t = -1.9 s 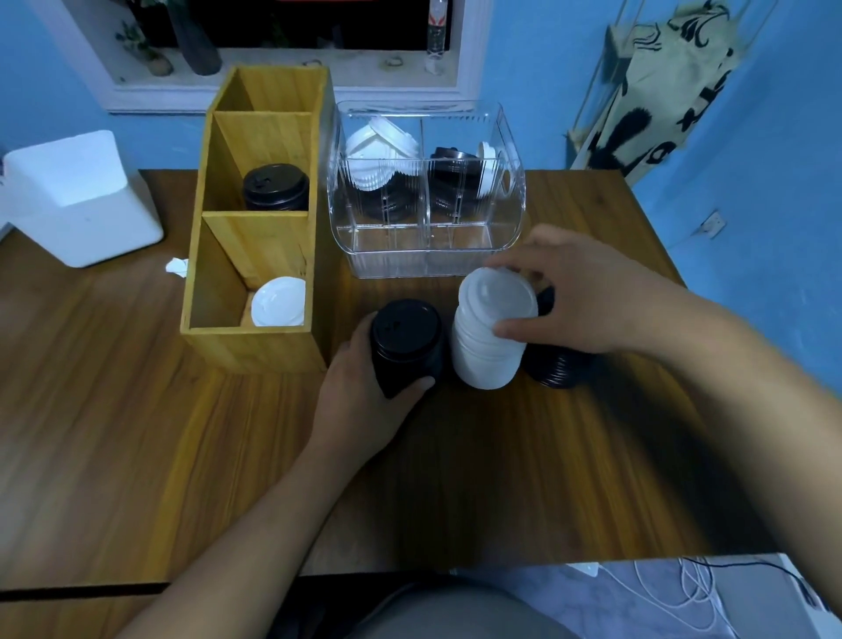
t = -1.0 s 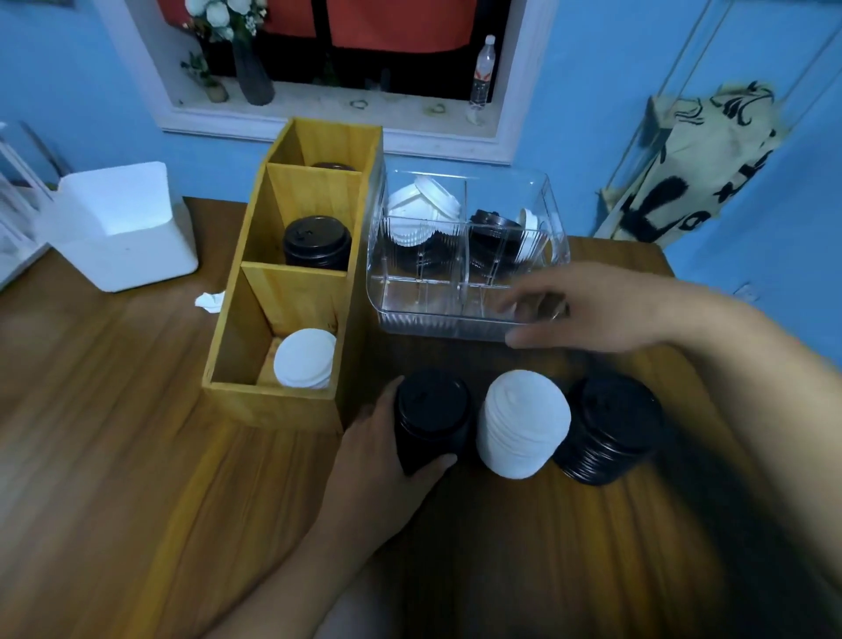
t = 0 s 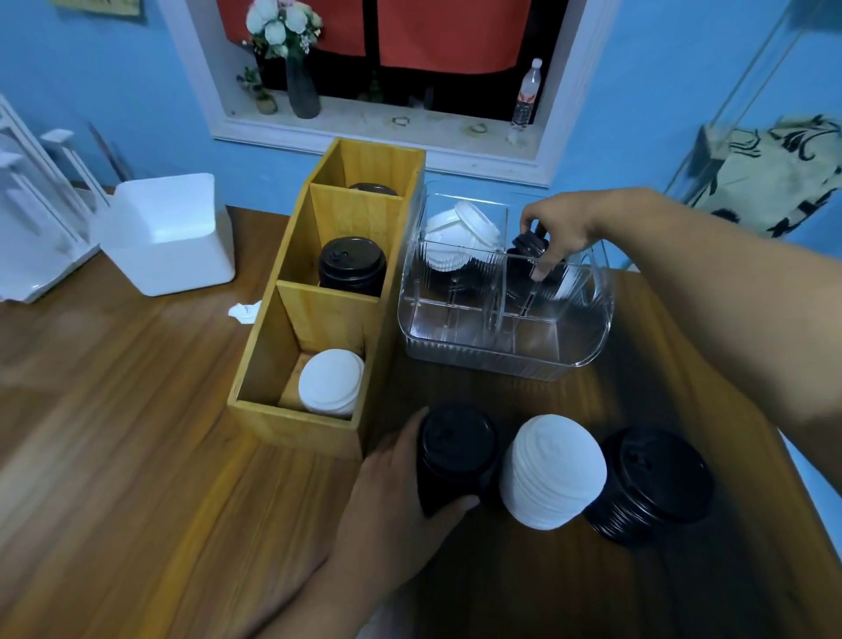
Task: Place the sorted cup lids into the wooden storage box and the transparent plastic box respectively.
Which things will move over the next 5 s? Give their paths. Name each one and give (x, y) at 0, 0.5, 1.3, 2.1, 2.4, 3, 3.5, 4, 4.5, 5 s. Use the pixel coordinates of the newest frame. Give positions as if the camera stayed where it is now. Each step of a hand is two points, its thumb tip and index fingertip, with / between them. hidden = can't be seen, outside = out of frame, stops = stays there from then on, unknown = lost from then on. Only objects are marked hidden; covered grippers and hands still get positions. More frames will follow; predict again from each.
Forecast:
black cup lid: (529, 250) (530, 234) (586, 606) outside (702, 638) (723, 500) (658, 469) (673, 479) (683, 487) (683, 487)
black cup lid: (529, 260) (532, 243) (569, 611) outside outside outside outside outside outside outside
right hand: (534, 282)/(530, 237) (541, 223)/(537, 208) outside/(588, 603) outside/(606, 568) outside/(709, 586) (697, 529)/(715, 451) (628, 481)/(643, 419) (646, 494)/(656, 434) (679, 571)/(711, 496) outside/(612, 597)

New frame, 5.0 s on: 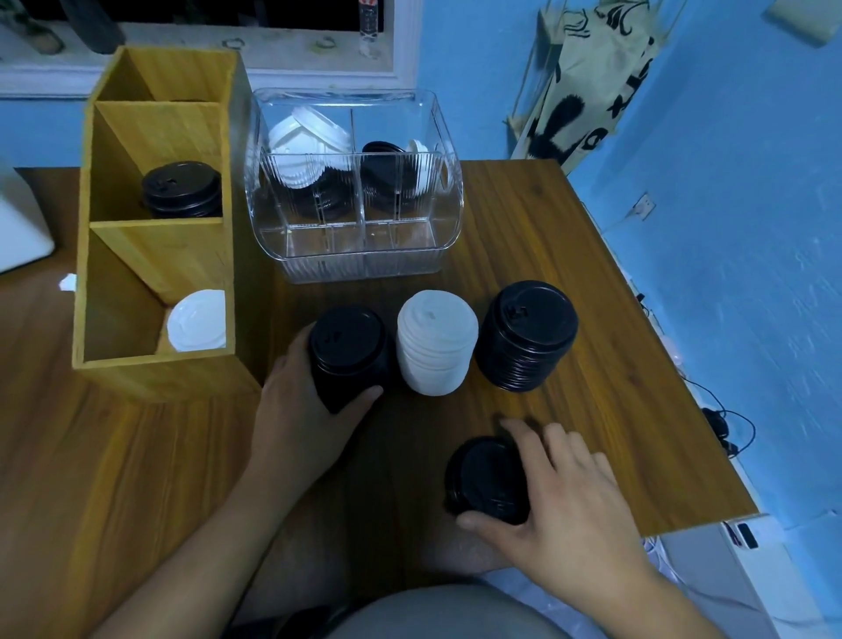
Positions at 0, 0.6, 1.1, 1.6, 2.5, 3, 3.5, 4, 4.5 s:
short stack of black lids: (349, 353) (350, 354) (351, 355) (362, 357) (475, 288) (473, 282) (472, 275) (475, 279) (382, 316)
tall stack of white lids: (435, 343) (435, 343) (435, 343) (435, 343) (543, 304) (547, 295) (558, 283) (557, 268) (557, 268)
tall stack of wide black lids: (526, 335) (526, 335) (526, 335) (520, 338) (592, 363) (606, 349) (603, 355) (576, 345) (574, 337)
black cup lid: (488, 481) (491, 471) (533, 309) (533, 321) hidden hidden hidden hidden hidden
left hand: (378, 390)/(316, 322) (374, 395)/(325, 334) (379, 391)/(318, 323) (393, 406)/(326, 314) (493, 329)/(473, 262) (484, 331)/(464, 253) (504, 354)/(522, 318) (503, 329)/(449, 253) (404, 353)/(355, 277)
right hand: (462, 510)/(501, 422) (469, 501)/(472, 424) (510, 331)/(512, 281) (516, 339)/(522, 293) (589, 367)/(593, 317) (604, 348)/(617, 302) (579, 369)/(612, 315) (561, 342)/(589, 281) (449, 261)/(440, 229)

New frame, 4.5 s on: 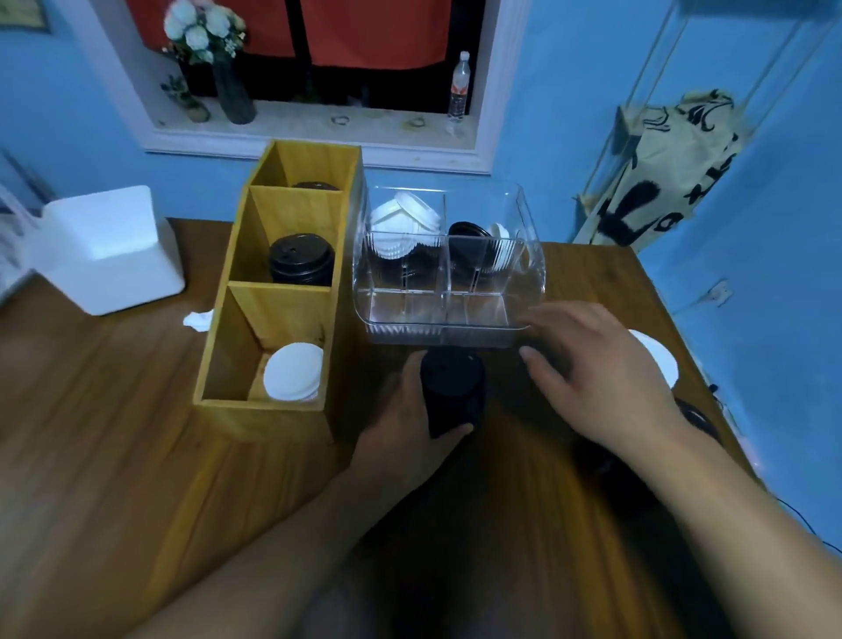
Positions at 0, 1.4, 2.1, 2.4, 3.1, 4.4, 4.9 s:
short stack of black lids: (453, 389) (414, 404) (427, 402) (506, 384) (556, 357) stops
tall stack of wide black lids: (645, 455) (645, 455) (645, 455) (645, 455) (650, 447) (431, 404) (431, 407)
black cup lid: (470, 245) (493, 368) (508, 450) (680, 440) (668, 440) hidden hidden
white cup lid: hidden hidden hidden hidden (413, 220) (387, 215) (388, 214)
white cup lid: hidden hidden hidden hidden (430, 214) (395, 205) (396, 209)
left hand: (469, 428)/(432, 349) (434, 446)/(384, 357) (444, 448)/(403, 356) (517, 428)/(486, 348) (555, 415)/(526, 349) (439, 457)/(402, 366) (438, 457)/(405, 362)
right hand: (529, 352)/(521, 319) (512, 374)/(511, 334) (483, 474)/(507, 409) (634, 459)/(673, 396) (617, 465)/(644, 400) (393, 226)/(386, 182) (409, 205)/(394, 201)

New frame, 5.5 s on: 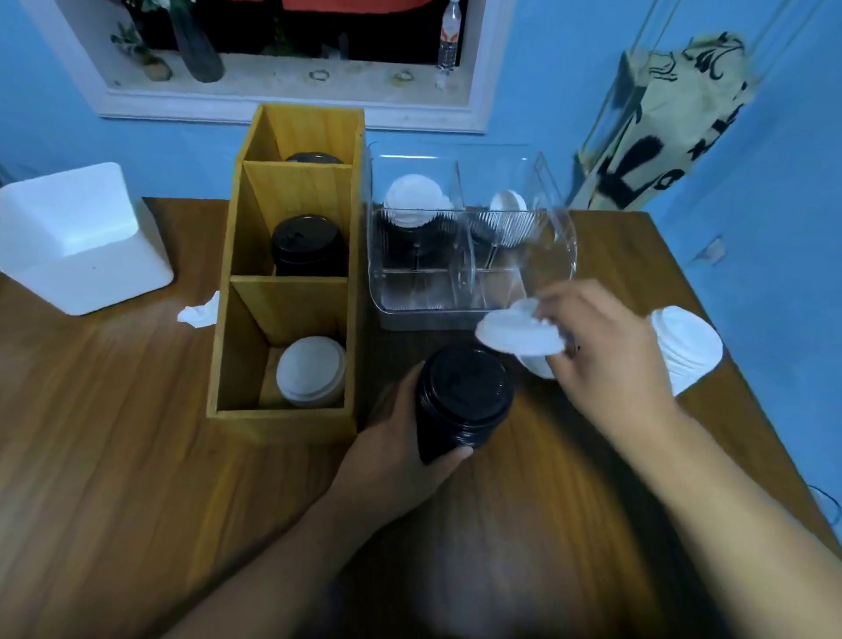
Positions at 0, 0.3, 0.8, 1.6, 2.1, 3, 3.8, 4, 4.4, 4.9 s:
white cup lid: (518, 333) (560, 456) (526, 495) (551, 493) (553, 491) (553, 492) (552, 488) (547, 487) (551, 487) (549, 477)
white cup lid: (537, 340) (588, 426) (564, 479) (618, 486) (631, 494) (559, 489) (558, 487) (553, 487) (555, 483) (552, 474)
left hand: (468, 451)/(430, 356) (467, 449)/(421, 358) (459, 526)/(414, 441) (571, 546)/(547, 452) (559, 532)/(539, 438) (538, 530)/(529, 424) (551, 528)/(518, 442) (550, 530)/(521, 444) (545, 519)/(525, 441) (464, 477)/(412, 414)
right hand: (556, 333)/(544, 315) (593, 454)/(588, 430) (599, 526)/(586, 435) (624, 536)/(597, 438) (634, 535)/(609, 458) (550, 524)/(543, 470) (549, 519)/(555, 454) (546, 526)/(552, 471) (541, 519)/(555, 473) (556, 368)/(546, 351)

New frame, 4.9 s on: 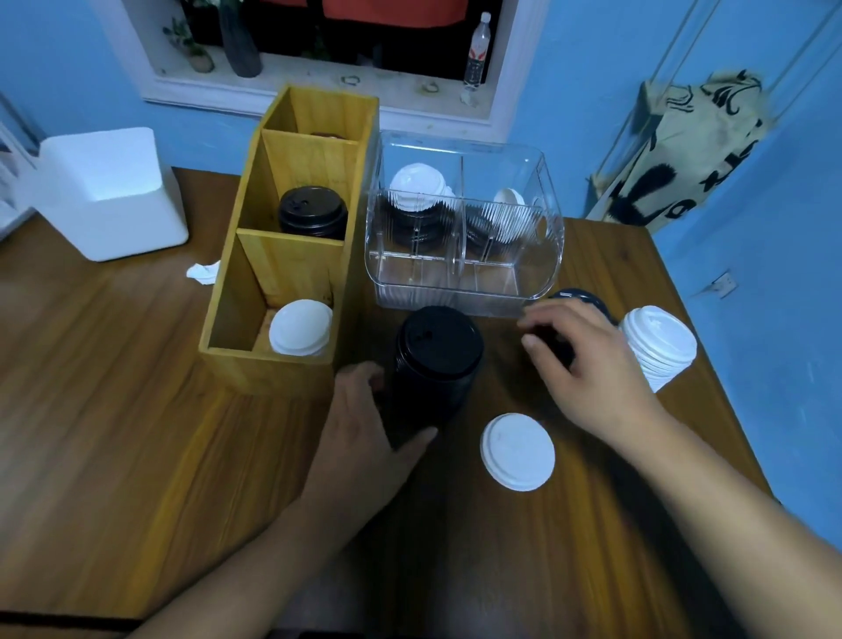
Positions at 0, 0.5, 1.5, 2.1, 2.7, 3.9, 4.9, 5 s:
tall stack of wide black lids: (435, 361) (438, 365) (435, 350) (435, 350) (435, 350) (443, 343) (502, 332) (502, 332)
white cup lid: (516, 453) (516, 453) (516, 453) (514, 448) (516, 454) (408, 446) (418, 409) (418, 408)
white cup lid: (417, 187) (412, 190) (481, 225) (576, 457) (524, 450) (412, 441) (422, 406) (422, 405)
white cup lid: (508, 215) (508, 215) (508, 215) (508, 215) (508, 215) (508, 215) (502, 198) (498, 199)
left hand: (433, 441)/(389, 374) (448, 415)/(396, 327) (431, 478)/(402, 419) (521, 488)/(505, 413) (521, 493)/(504, 397) (416, 488)/(407, 407) (434, 450)/(410, 375) (435, 451)/(409, 374)
right hand: (528, 342)/(521, 326) (438, 185)/(406, 178) (498, 261)/(501, 227) (580, 507)/(590, 449) (528, 495)/(514, 423) (420, 388)/(473, 299) (488, 193)/(502, 176) (484, 197)/(503, 179)

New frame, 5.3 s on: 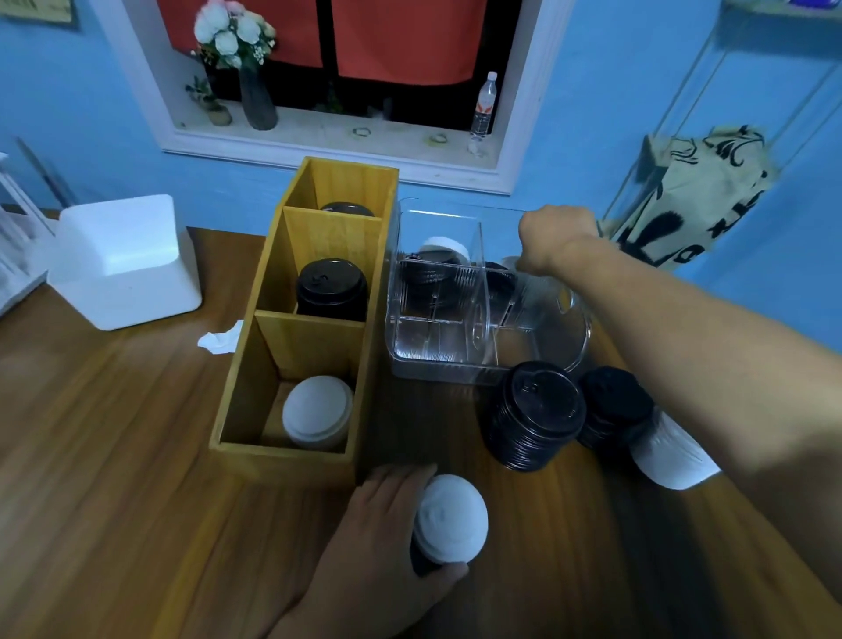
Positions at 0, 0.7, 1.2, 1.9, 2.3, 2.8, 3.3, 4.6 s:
white cup lid: (447, 522) (457, 535) (460, 541) (459, 543) (460, 544) (466, 543) (460, 536) (461, 531)
white cup lid: (451, 518) (460, 529) (461, 530) (461, 532) (461, 533) hidden hidden hidden
white cup lid: (524, 266) (559, 489) (535, 601) (547, 599) (525, 562) (468, 533) (466, 527) (466, 522)
white cup lid: (445, 250) (445, 250) (445, 250) (445, 250) (445, 250) (445, 250) (445, 250) (524, 486)
left hand: (472, 578)/(440, 470) (478, 590)/(447, 481) (474, 590)/(446, 485) (473, 592)/(445, 483) (469, 593)/(448, 481) (475, 607)/(451, 480) (481, 579)/(454, 475) (476, 575)/(448, 473)
right hand: (511, 260)/(536, 246) (616, 486)/(640, 520) outside outside/(544, 530) (513, 615)/(522, 514) (446, 585)/(449, 488) (463, 382)/(445, 347) (541, 529)/(546, 497)

